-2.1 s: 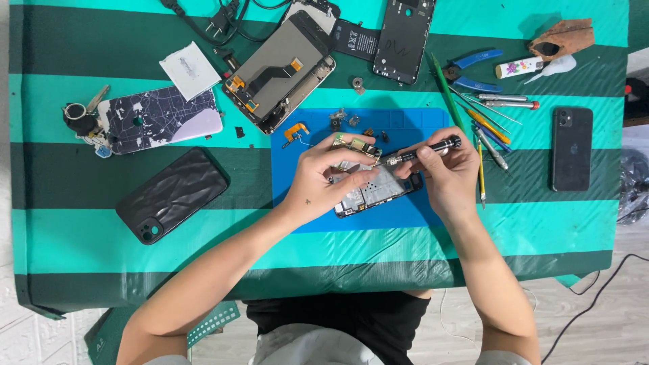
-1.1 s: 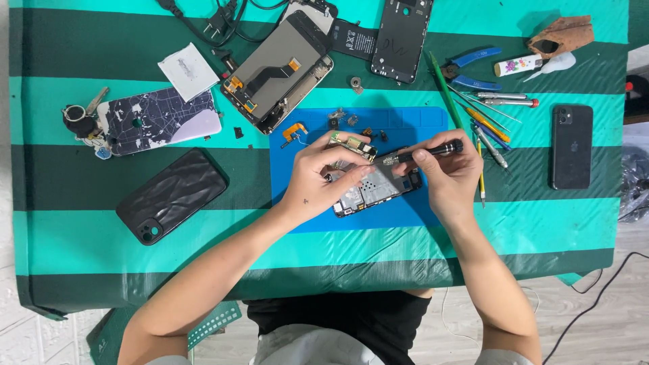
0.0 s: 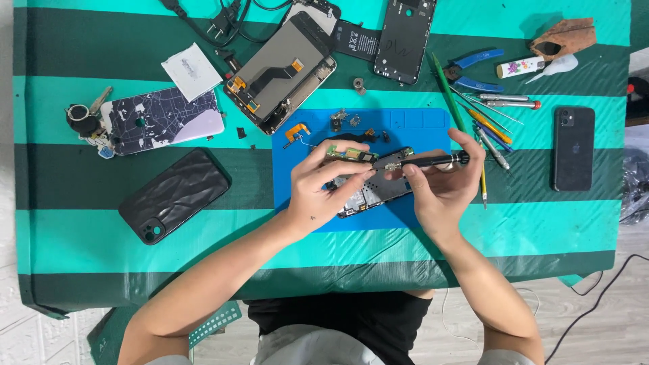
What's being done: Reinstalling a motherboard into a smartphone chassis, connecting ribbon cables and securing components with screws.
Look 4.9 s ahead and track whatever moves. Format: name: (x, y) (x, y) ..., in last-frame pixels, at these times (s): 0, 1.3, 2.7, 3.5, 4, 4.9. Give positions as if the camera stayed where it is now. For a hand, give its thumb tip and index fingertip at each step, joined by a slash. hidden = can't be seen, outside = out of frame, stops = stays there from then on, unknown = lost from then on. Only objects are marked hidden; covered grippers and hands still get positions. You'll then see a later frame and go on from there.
black precision screwdriver: (424, 162) (386, 187) (383, 200) hidden hidden hidden
motherboard with ribbon cables: (350, 154) (328, 147) stops
left hand: (367, 169)/(372, 167) (332, 143)/(345, 132) stops
right hand: (405, 166)/(453, 132) (375, 198)/(383, 153) (368, 212)/(365, 189) (372, 218)/(348, 221) (371, 223)/(345, 231) (365, 219)/(344, 225)

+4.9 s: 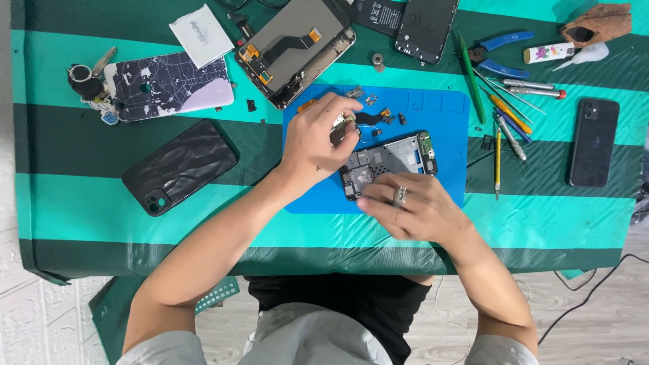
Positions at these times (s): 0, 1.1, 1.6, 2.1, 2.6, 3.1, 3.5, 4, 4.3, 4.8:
black precision screwdriver: hidden hidden (398, 180) (413, 185) (429, 189) (447, 194) (450, 189) (453, 194) (459, 216) (473, 191)
motherboard with ribbon cables: (341, 126) (342, 126) (341, 127) (348, 131) (360, 136) stops
open smartphone chassis: (388, 165) (388, 165) (388, 165) (390, 172) (396, 160) (389, 162) (392, 161) (394, 173) (396, 204) (390, 201)
left hand: (350, 124)/(363, 110) (352, 124)/(362, 110) (349, 124)/(358, 108) (353, 119)/(357, 111) (393, 200)/(391, 107) (399, 200)/(397, 136) (400, 193)/(404, 155) (404, 202)/(409, 162) (409, 212)/(410, 176) (404, 197)/(407, 175)
right hand: (379, 202)/(356, 206) (377, 198)/(357, 203) (401, 178)/(416, 139) (392, 188)/(395, 162) (383, 194)/(402, 136) (399, 192)/(403, 186) (401, 184)/(406, 185) (413, 181)/(422, 189) (425, 187)/(426, 192) (428, 168)/(431, 172)

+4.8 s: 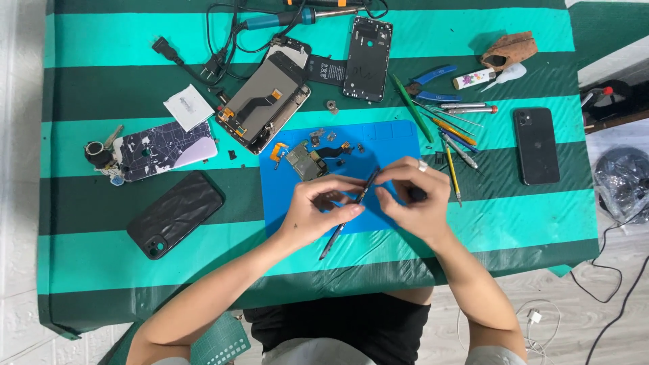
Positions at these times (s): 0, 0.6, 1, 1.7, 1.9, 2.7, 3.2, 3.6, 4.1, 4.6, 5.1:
black precision screwdriver: (415, 194) (407, 189) (409, 196) (423, 170) (402, 169) (410, 189) (392, 196) stops
open smartphone chassis: (349, 213) (346, 184) (350, 202) (338, 191) (339, 190) (337, 205) stops
left hand: (361, 208)/(364, 191) (361, 201)/(353, 176) (365, 212)/(357, 185) (338, 176)/(348, 157) (333, 184)/(328, 133) (344, 206)/(349, 148) (349, 208)/(358, 157) stops
right hand: (375, 181)/(378, 183) (369, 193)/(373, 193) (372, 186)/(378, 192) (414, 181)/(402, 168) (406, 148)/(387, 159) (380, 194)/(379, 180) (367, 193)/(363, 190) (367, 193)/(363, 191) (367, 192)/(363, 190) (372, 188)/(367, 188) (374, 189)/(369, 189)

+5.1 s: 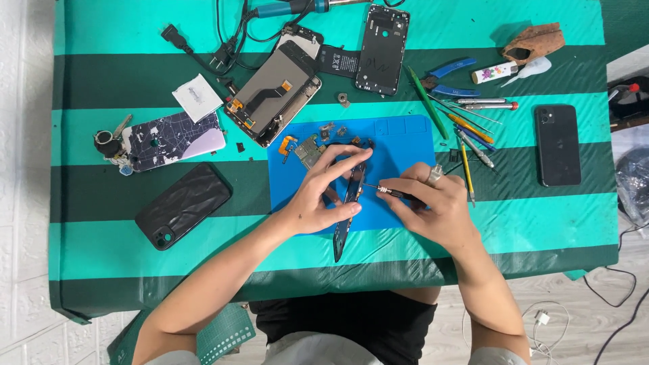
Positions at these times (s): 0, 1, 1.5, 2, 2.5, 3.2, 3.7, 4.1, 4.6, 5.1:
black precision screwdriver: (403, 195) (406, 185) (408, 185) (425, 164) (440, 147) (441, 138) (429, 151) (424, 158) stops
open smartphone chassis: (349, 205) (349, 205) (356, 209) (357, 215) (341, 187) (355, 189) (362, 202) (358, 197) stops
left hand: (361, 207)/(369, 152) (360, 208)/(367, 153) (369, 213)/(373, 157) (369, 215)/(376, 164) (331, 168)/(348, 133) (368, 185)/(358, 145) (356, 213)/(369, 154) (348, 208)/(358, 150) stops
right hand: (385, 187)/(381, 187) (388, 176)/(385, 175) (370, 192)/(372, 191) (368, 199)/(375, 202) (427, 143)/(425, 142) (431, 132)/(431, 128) (415, 152)/(417, 144) (412, 160)/(411, 159) (531, 140)/(570, 132) (528, 142)/(561, 134)

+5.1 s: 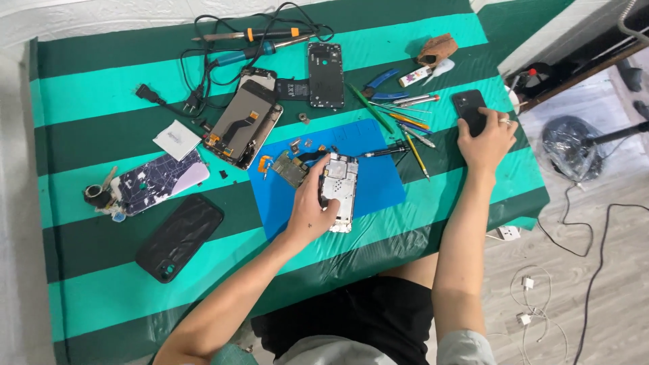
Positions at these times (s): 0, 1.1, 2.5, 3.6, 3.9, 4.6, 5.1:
black iPhone: (475, 119) (473, 110) (485, 114) (486, 116) (486, 116) (490, 104) (432, 82)
left hand: (331, 200)/(330, 153) (333, 204)/(336, 158) (329, 187)/(320, 158) (328, 157)/(330, 157) (329, 156)/(331, 156) (330, 156)/(332, 153) (328, 151)/(330, 151)
right hand: (460, 123)/(480, 112) (459, 119)/(480, 104) (477, 108)/(482, 101) (378, 152)/(376, 148) (387, 140)/(386, 137) (490, 104)/(497, 100) (451, 61)/(417, 65)

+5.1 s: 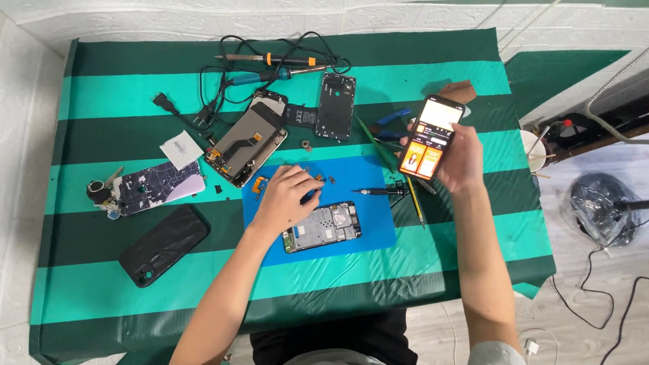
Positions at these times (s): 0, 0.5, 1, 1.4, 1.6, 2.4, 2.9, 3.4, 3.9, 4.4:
black iPhone: (431, 137) (431, 157) (425, 131) (428, 127) (426, 131) (428, 152) (415, 141) stops
right hand: (452, 120)/(420, 117) (462, 125)/(422, 136) (453, 151)/(426, 119) (413, 180)/(435, 119) (417, 165)/(432, 119) (438, 142)/(420, 140) (427, 189)/(418, 128) (430, 196)/(420, 129) (429, 192)/(415, 132) (425, 188)/(413, 129)

